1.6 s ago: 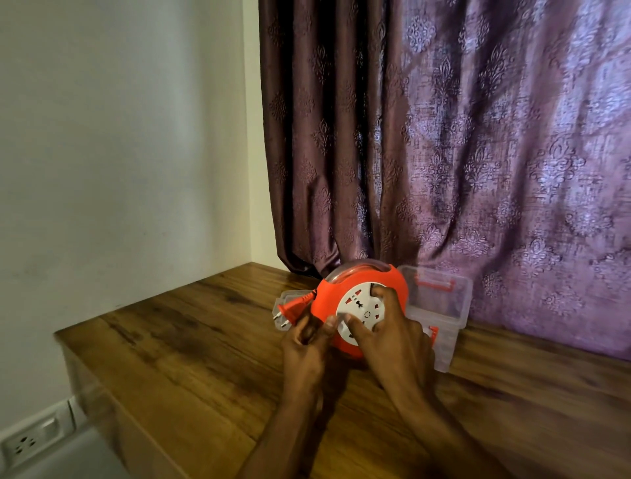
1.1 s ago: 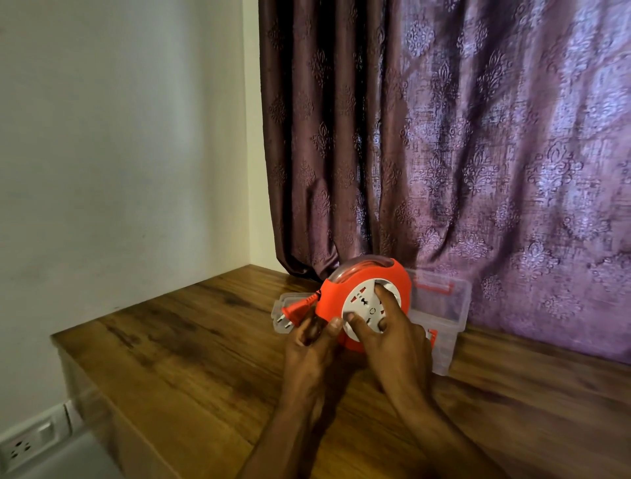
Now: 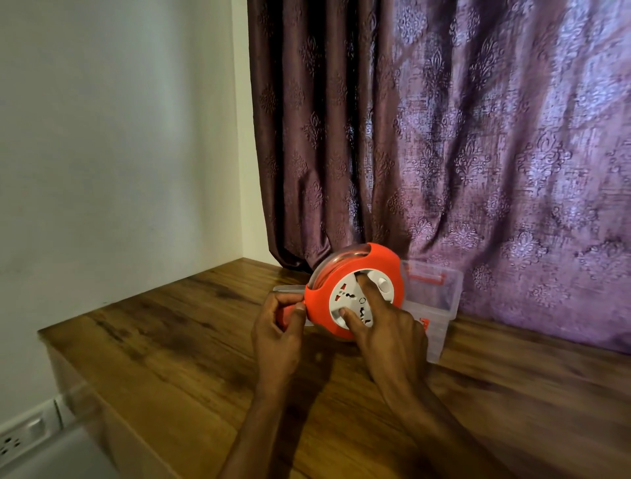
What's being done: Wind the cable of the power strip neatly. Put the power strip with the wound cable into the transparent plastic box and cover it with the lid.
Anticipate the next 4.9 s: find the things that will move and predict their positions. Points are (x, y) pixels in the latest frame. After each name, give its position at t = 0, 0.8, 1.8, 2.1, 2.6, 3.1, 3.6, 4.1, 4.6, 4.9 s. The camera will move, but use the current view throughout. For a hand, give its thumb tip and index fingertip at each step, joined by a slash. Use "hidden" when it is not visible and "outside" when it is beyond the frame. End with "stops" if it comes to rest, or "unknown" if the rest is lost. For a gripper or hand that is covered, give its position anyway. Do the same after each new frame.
orange and white round power strip reel: (355, 291) (355, 290) (355, 294) (352, 299) (277, 327) (265, 360) (271, 361) stops
transparent plastic box with red handles: (422, 310) (422, 310) (422, 310) (422, 310) (422, 310) (422, 310) (422, 310) (410, 318) (388, 379) (390, 399)
left hand: (299, 303)/(304, 298) (314, 294)/(278, 273) (334, 313)/(330, 296) (330, 315)/(332, 301) (256, 327)/(264, 330) (241, 353)/(246, 369) (246, 348)/(230, 392) (311, 331)/(309, 331) (265, 377)/(268, 375) (234, 359)/(234, 356)
right hand: (341, 305)/(361, 267) (340, 301)/(366, 267) (342, 290)/(369, 275) (345, 291)/(365, 281) (320, 325)/(330, 311) (298, 357)/(309, 345) (318, 344)/(321, 331) (391, 322)/(386, 304) (336, 427)/(331, 369) (307, 345)/(313, 324)

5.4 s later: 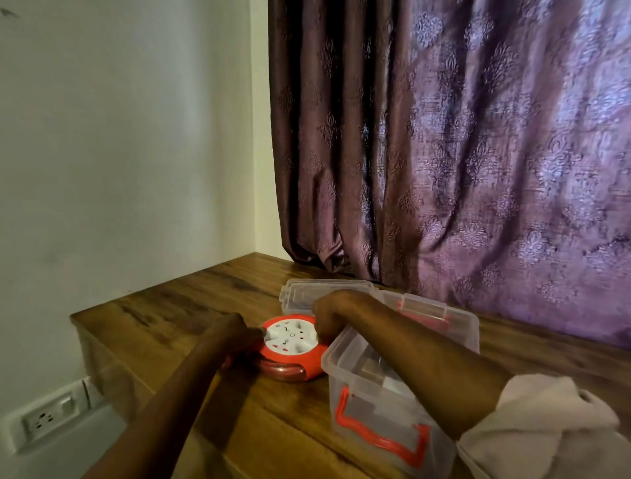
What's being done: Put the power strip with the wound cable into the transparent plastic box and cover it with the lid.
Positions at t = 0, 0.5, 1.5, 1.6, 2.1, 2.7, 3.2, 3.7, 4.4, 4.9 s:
orange and white round power strip reel: (291, 346) (281, 309) (430, 357) (430, 358) (420, 357) stops
transparent plastic lid: (325, 295) (325, 295) (325, 295) (325, 295) (325, 295) (330, 298) (336, 280) (393, 281) (406, 334) (411, 343)
left hand: (262, 330)/(244, 344) (255, 295)/(246, 308) (400, 330)/(369, 302) (398, 333)/(368, 302) (382, 308)/(368, 302) (332, 317)/(321, 308) (333, 226)/(326, 217) (334, 251)/(325, 256) (363, 305)/(346, 308) (409, 449)/(401, 362)
right hand: (322, 337)/(319, 320) (308, 296)/(318, 295) (412, 291)/(420, 313) (412, 298)/(414, 312) (416, 312)/(410, 310) (415, 294)/(407, 295) (423, 276)/(428, 256) (458, 264)/(458, 262) (473, 310)/(497, 298) (463, 323)/(449, 300)

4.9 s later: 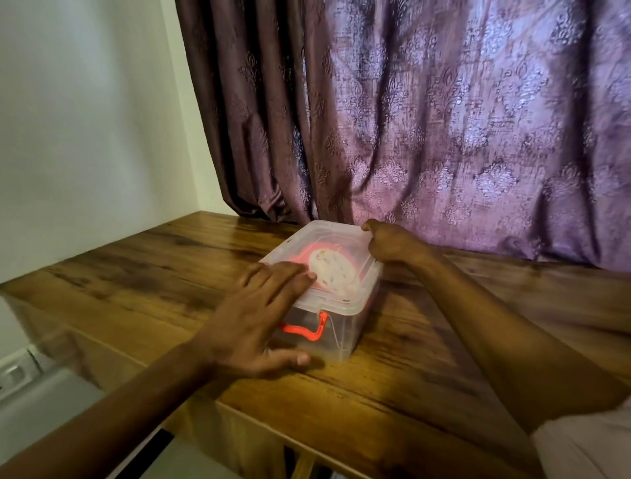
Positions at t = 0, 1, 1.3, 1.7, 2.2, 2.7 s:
orange and white round power strip reel: (328, 272) (328, 272) (328, 272) (318, 267) (288, 249) (273, 217)
transparent plastic box with red handles: (320, 298) (320, 298) (320, 298) (316, 292) (285, 256) (270, 225)
transparent plastic lid: (321, 263) (325, 264) (325, 264) (319, 260) (284, 230) (269, 206)
left hand: (310, 338)/(310, 277) (317, 274)/(308, 282) (314, 273)/(306, 280) (292, 269)/(287, 273) (239, 216)/(229, 219) (258, 225)/(243, 203)
right hand: (373, 245)/(365, 228) (328, 226)/(340, 242) (332, 228)/(336, 241) (333, 223)/(353, 230) (318, 225)/(329, 225) (271, 221)/(286, 212)

